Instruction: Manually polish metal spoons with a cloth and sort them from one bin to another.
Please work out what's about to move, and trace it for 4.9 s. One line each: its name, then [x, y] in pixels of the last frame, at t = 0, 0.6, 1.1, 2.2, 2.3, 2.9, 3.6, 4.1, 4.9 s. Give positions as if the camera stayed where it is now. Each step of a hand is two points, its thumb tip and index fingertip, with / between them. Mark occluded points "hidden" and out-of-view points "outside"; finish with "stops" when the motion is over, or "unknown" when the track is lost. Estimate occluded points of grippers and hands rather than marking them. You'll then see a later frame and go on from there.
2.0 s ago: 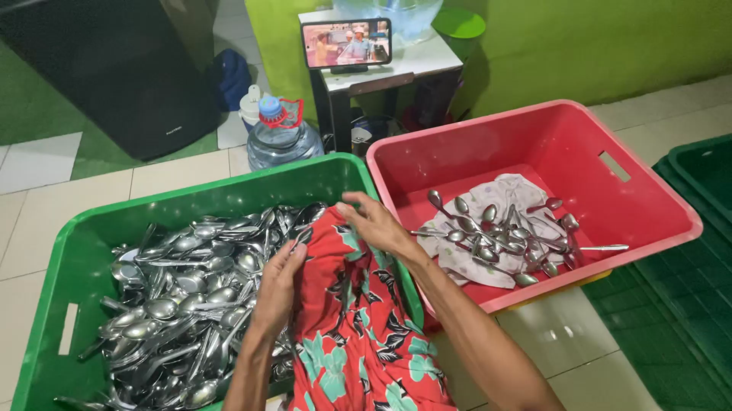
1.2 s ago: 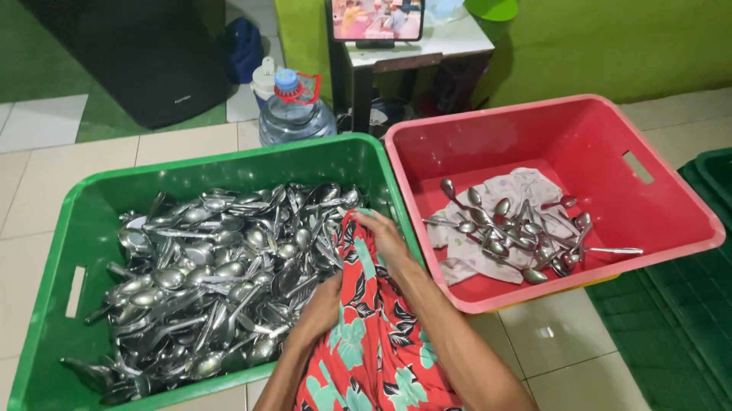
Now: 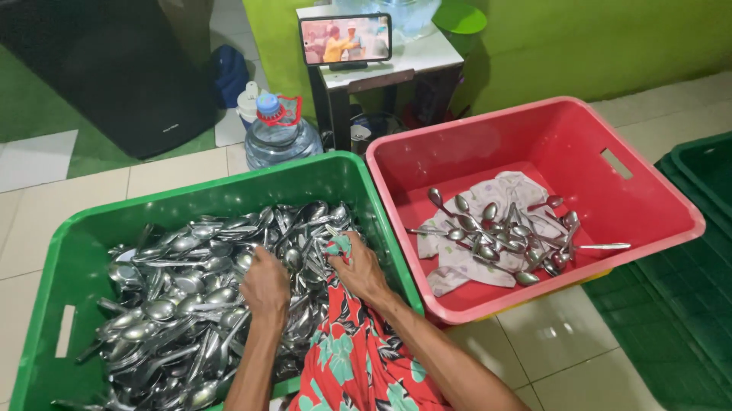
red floral cloth: [357, 342] [350, 360] [361, 364] [359, 364] [357, 364] [357, 365] [355, 365] [355, 360] [359, 347]
metal spoon: [258, 258] [304, 268] [297, 271] [278, 266] [291, 265] [309, 268] [300, 267] [318, 273] [306, 258]
left hand: [272, 265]/[262, 257] [301, 280]/[302, 279] [294, 283]/[296, 284] [284, 278]/[297, 279] [287, 278]/[303, 278] [300, 284]/[311, 294] [294, 272]/[308, 281] [317, 287]/[321, 295] [329, 289]/[341, 285]
right hand: [333, 260]/[336, 239] [326, 267]/[313, 249] [352, 250]/[350, 237] [320, 269]/[321, 257] [324, 269]/[319, 252] [322, 258]/[320, 242] [293, 274]/[304, 265] [324, 256]/[330, 256] [335, 246]/[336, 244]

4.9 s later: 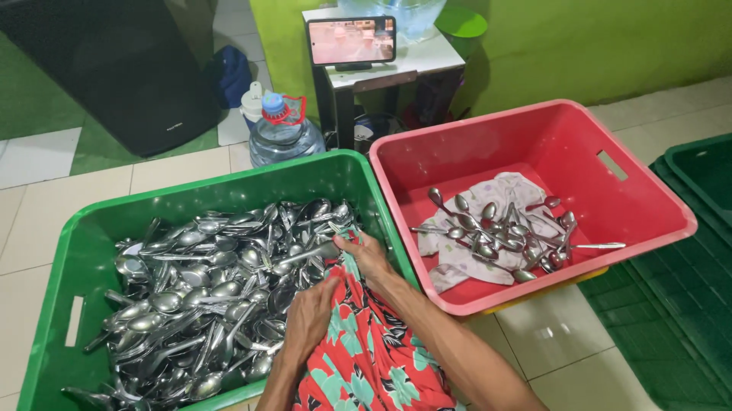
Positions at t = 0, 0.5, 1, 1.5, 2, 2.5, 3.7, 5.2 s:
red floral cloth: [360, 340] [359, 358] [360, 356] [358, 347] [356, 370] [351, 360] [356, 361] [352, 356]
metal spoon: [309, 253] [290, 282] [318, 283] [292, 260] [303, 243] [310, 271] [277, 284] [277, 261]
left hand: [332, 283]/[343, 280] [273, 271]/[284, 253] [304, 274]/[322, 283] [291, 278]/[290, 268] [277, 270]/[296, 251] [311, 282]/[310, 259] [263, 275]/[267, 265] [279, 272]/[287, 282]
right hand: [337, 242]/[337, 240] [300, 285]/[306, 274] [334, 257]/[320, 243] [334, 247]/[343, 244] [299, 280]/[297, 271] [325, 256]/[328, 245] [301, 298]/[298, 304] [318, 264]/[316, 274]

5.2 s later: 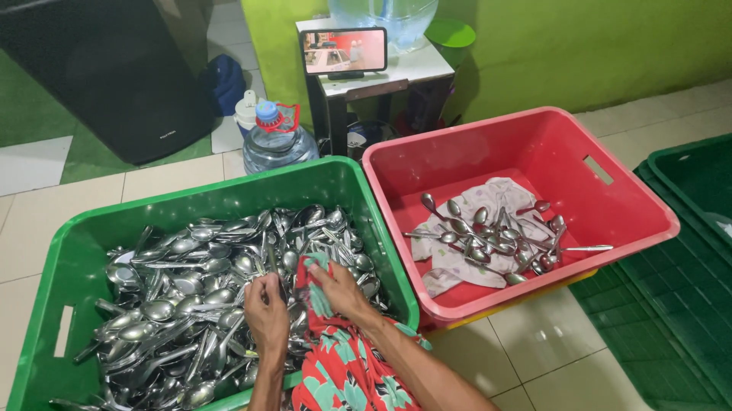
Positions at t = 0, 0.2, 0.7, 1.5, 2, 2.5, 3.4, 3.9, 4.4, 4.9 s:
red floral cloth: [347, 360] [343, 367] [347, 382] [344, 346] [350, 330] [345, 352] [341, 369] [337, 367] [344, 364] [343, 373]
metal spoon: [271, 265] [271, 265] [474, 232] hidden hidden hidden hidden hidden hidden hidden
metal spoon: hidden hidden hidden hidden [202, 231] [239, 261] [280, 300] [310, 310] [273, 284] [261, 297]
left hand: [273, 278]/[281, 287] [271, 273]/[275, 277] [321, 221]/[324, 203] [216, 243]/[214, 239] [204, 241]/[200, 233] [244, 285]/[253, 283] [284, 302]/[282, 300] [307, 315]/[306, 314] [260, 297]/[264, 274] [256, 286]/[255, 286]
right hand: [312, 269]/[310, 278] [294, 293]/[291, 310] [326, 282]/[327, 298] [313, 275]/[321, 280] [316, 273]/[320, 272] [315, 271]/[311, 260] [301, 288]/[289, 277] [319, 264]/[316, 266] [284, 306]/[282, 271] [284, 313]/[289, 309]

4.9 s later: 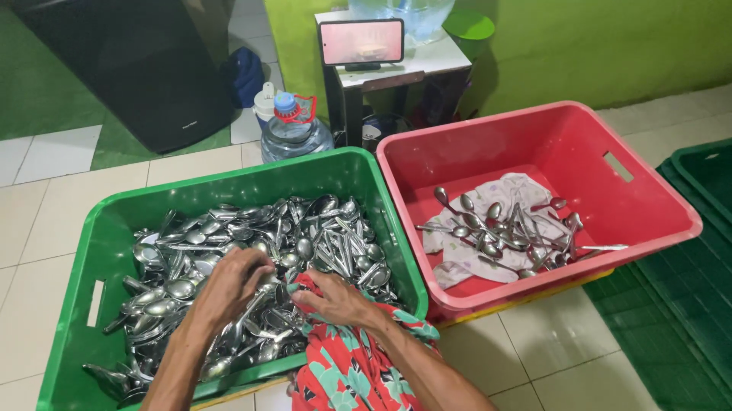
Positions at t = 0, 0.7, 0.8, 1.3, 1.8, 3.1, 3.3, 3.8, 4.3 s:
metal spoon: [274, 282] [316, 233] [317, 231] [315, 282] [318, 260] [309, 286] [309, 281] [312, 283] [312, 277]
left hand: [271, 271]/[269, 271] [324, 298]/[325, 309] [318, 299]/[321, 311] [317, 312]/[317, 305] [310, 280]/[309, 275] [302, 295]/[310, 295] [303, 296]/[313, 296] [303, 296]/[315, 294] [304, 294]/[316, 303]
right hand: [297, 299]/[302, 295] [333, 251]/[335, 260] [334, 250]/[336, 259] [329, 252]/[332, 257] [328, 254]/[325, 255] [315, 274]/[314, 261] [322, 266]/[324, 258] [325, 264]/[324, 260] [317, 260]/[304, 250]

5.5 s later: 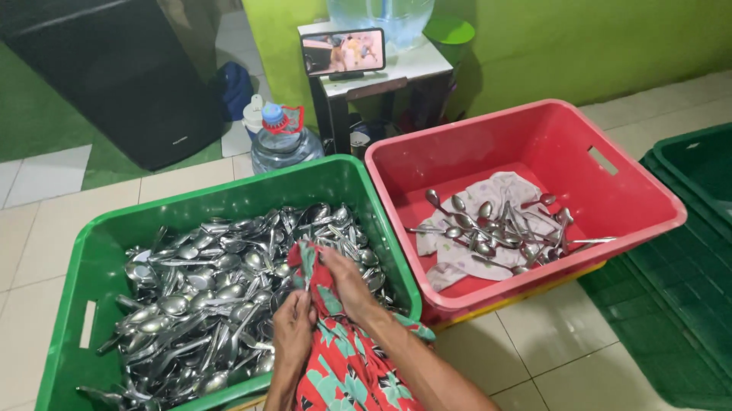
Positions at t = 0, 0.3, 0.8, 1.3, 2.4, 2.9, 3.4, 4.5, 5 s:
red floral cloth: [341, 348] [343, 357] [347, 354] [349, 366] [352, 371] [354, 366] [352, 356] [353, 372] [353, 370]
metal spoon: [308, 281] [296, 279] [309, 287] [291, 277] [228, 279] [285, 251] [298, 285] [232, 268] [275, 279]
left hand: [307, 296]/[316, 309] [298, 295]/[311, 291] [308, 298]/[320, 314] [289, 280]/[282, 263] [215, 277]/[228, 289] [292, 253]/[291, 243] [308, 283]/[307, 279] [246, 282]/[246, 277] [271, 279]/[273, 274]
right hand: [326, 256]/[308, 250] [300, 281]/[295, 278] [310, 270]/[310, 276] [296, 292]/[293, 288] [301, 294]/[295, 276] [306, 296]/[303, 280] [310, 281]/[311, 260] [314, 275]/[315, 262] [300, 293]/[283, 273]

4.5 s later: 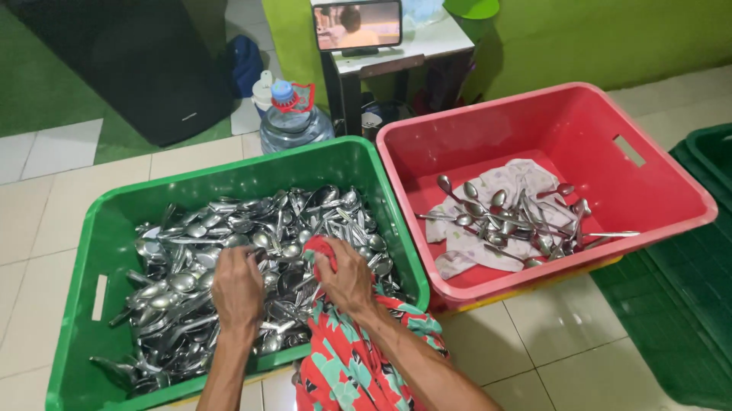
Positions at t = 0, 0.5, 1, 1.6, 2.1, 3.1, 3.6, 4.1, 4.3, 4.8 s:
red floral cloth: [355, 352] [355, 351] [356, 348] [349, 339] [349, 334] [353, 331] [363, 324] [359, 323] [359, 339] [355, 346]
metal spoon: [237, 244] [279, 257] [285, 251] [260, 243] [292, 211] [331, 193] [345, 190] [343, 181] [312, 191] [262, 210]
left hand: [251, 259]/[250, 254] [275, 257]/[277, 253] [277, 246]/[277, 239] [249, 227]/[249, 228] [272, 257]/[287, 262] [327, 278]/[320, 278] unknown
right hand: [319, 255]/[320, 242] [304, 272]/[287, 252] [295, 265]/[291, 236] [295, 277]/[295, 273] [316, 249]/[321, 257] [338, 231]/[339, 236] [353, 230]/[355, 241] [348, 222]/[351, 230] [326, 236]/[332, 241] [310, 252]/[315, 256]

